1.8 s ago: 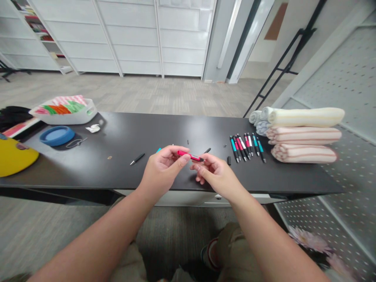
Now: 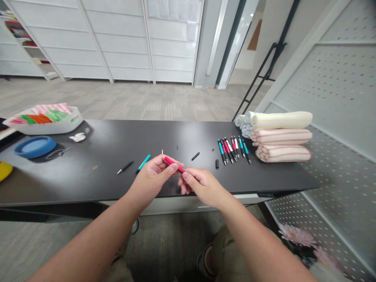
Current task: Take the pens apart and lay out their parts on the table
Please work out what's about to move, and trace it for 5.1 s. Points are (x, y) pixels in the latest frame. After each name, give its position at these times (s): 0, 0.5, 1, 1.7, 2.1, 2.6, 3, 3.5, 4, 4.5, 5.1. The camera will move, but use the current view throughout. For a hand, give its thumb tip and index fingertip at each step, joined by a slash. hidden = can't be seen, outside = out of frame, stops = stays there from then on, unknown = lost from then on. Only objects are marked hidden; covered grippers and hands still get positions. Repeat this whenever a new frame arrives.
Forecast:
red pen barrel: (174, 165) (175, 167) (174, 165) (173, 161) (171, 163) (183, 163) (181, 168) (182, 170) (185, 174) stops
left hand: (178, 164)/(178, 167) (180, 165)/(176, 169) (176, 161)/(176, 167) (161, 147)/(170, 148) (164, 151)/(167, 152) (176, 161)/(177, 165) (180, 174)/(179, 179) (185, 172)/(183, 181) (187, 175)/(184, 184) (187, 179)/(180, 188) (187, 179)/(180, 188)
right hand: (183, 174)/(181, 188) (182, 178)/(185, 191) (183, 174)/(183, 180) (181, 172)/(179, 172) (180, 175)/(179, 171) (188, 166)/(190, 166) (187, 167)/(186, 157) (188, 170)/(182, 166) (189, 174)/(185, 174) (192, 177)/(188, 177) (193, 176)/(189, 175)

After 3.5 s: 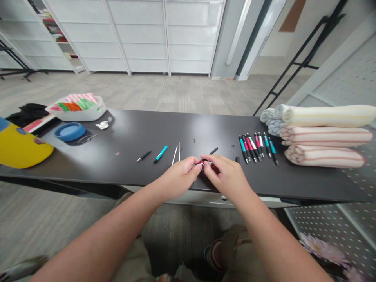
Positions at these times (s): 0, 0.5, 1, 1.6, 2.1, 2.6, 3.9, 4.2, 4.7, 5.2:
red pen barrel: (200, 164) (202, 168) (203, 169) (204, 169) (204, 169) (202, 169) (197, 170) (196, 171) (195, 170) (202, 169)
left hand: (203, 166)/(200, 175) (205, 169)/(201, 178) (205, 173)/(197, 181) (205, 173)/(197, 182) (205, 173)/(196, 182) (203, 174)/(196, 183) (203, 174)/(198, 181) (202, 173)/(201, 179) stops
right hand: (207, 164)/(200, 160) (207, 169)/(202, 168) (209, 172)/(206, 171) (211, 171)/(207, 169) (210, 170)/(206, 168) (211, 167)/(204, 167) (212, 166)/(204, 165) (211, 168)/(205, 165) stops

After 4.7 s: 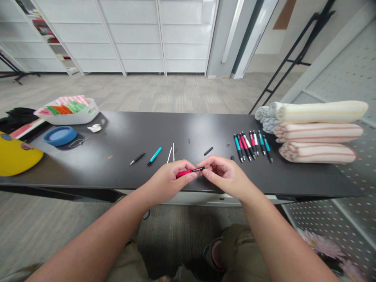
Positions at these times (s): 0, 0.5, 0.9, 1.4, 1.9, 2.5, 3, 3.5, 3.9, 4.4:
red pen barrel: (189, 172) (196, 170) (191, 169) (199, 174) (196, 173) (199, 178) (202, 180) (202, 179) (201, 179) (156, 145)
left hand: (196, 175)/(195, 177) (194, 174)/(196, 178) (193, 172)/(194, 176) (199, 178)/(200, 173) (198, 178)/(199, 173) (200, 182)/(202, 176) (200, 183)/(202, 179) (199, 183)/(202, 180) (200, 183)/(202, 180) (163, 152)/(165, 150)
right hand: (203, 172)/(198, 169) (204, 171)/(199, 168) (203, 170)/(199, 167) (197, 175)/(195, 173) (195, 177)/(193, 176) (196, 178)/(193, 177) (198, 178)/(194, 177) (197, 178)/(195, 178) (199, 178)/(197, 177) (195, 175)/(194, 175)

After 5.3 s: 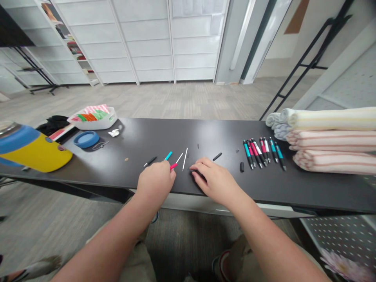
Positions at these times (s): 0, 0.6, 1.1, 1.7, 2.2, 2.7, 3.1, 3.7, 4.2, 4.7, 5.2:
red pen barrel: (173, 166) (193, 175) (191, 179) (193, 181) (194, 182) (194, 182) (192, 180) (185, 172) (184, 173) (187, 177) (191, 181)
white ink refill: (179, 159) (221, 167) (247, 200) (218, 192) (213, 192) (217, 187) (212, 187) (213, 175) (217, 197) (241, 199) (215, 192)
left hand: (170, 169)/(166, 174) (198, 181)/(194, 183) (206, 182)/(190, 187) (207, 182)/(192, 191) (207, 184)/(192, 191) (207, 185)/(192, 192) (202, 181)/(190, 189) (195, 170)/(186, 181) (195, 171)/(186, 182) (198, 174)/(187, 185) (202, 179)/(191, 188)
right hand: (195, 174)/(191, 171) (224, 166)/(216, 168) (241, 206)/(229, 197) (217, 196)/(203, 191) (211, 197)/(200, 190) (212, 192)/(202, 191) (206, 190)/(197, 187) (216, 185)/(207, 172) (220, 183)/(203, 187) (221, 197)/(210, 189) (206, 189)/(196, 183)

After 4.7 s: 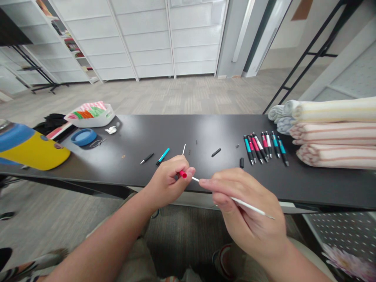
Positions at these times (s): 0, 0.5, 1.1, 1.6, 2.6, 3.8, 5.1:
red pen barrel: (183, 174) (186, 178) (189, 176) (191, 175) (189, 171) (182, 172) (183, 175)
white ink refill: (233, 199) (209, 191) (204, 187) (209, 179) (214, 166) (214, 170) (215, 174)
left hand: (193, 171)/(182, 183) (198, 176)/(187, 185) (195, 174)/(185, 184) (197, 177)/(191, 180) (196, 176)/(196, 172) (196, 175)/(188, 175) (197, 177)/(188, 178)
right hand: (215, 196)/(202, 188) (201, 187)/(189, 181) (203, 186)/(193, 185) (205, 180)/(201, 180) (209, 166)/(206, 169) (208, 169)/(205, 172) (204, 173)/(201, 178)

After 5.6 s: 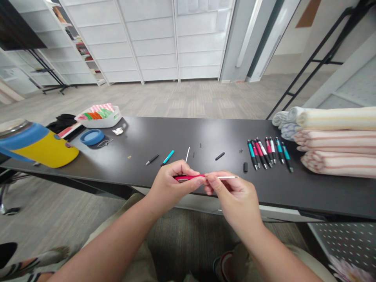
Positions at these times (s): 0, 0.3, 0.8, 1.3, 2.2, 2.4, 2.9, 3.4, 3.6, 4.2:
white ink refill: (221, 177) (220, 177) (225, 172) (226, 177) (225, 181) (225, 181) (225, 183) (226, 183) (226, 183) (227, 186)
left hand: (204, 180)/(194, 181) (203, 180)/(194, 179) (199, 177)/(190, 177) (201, 182)/(191, 180) (206, 185)/(195, 183) stops
right hand: (209, 176)/(205, 180) (210, 175)/(207, 179) (223, 171)/(218, 175) (220, 176)/(216, 179) (212, 181)/(208, 184) (212, 182)/(208, 183) (212, 183)/(208, 185) (213, 183)/(208, 184) (213, 184)/(209, 185) (214, 186)/(209, 185)

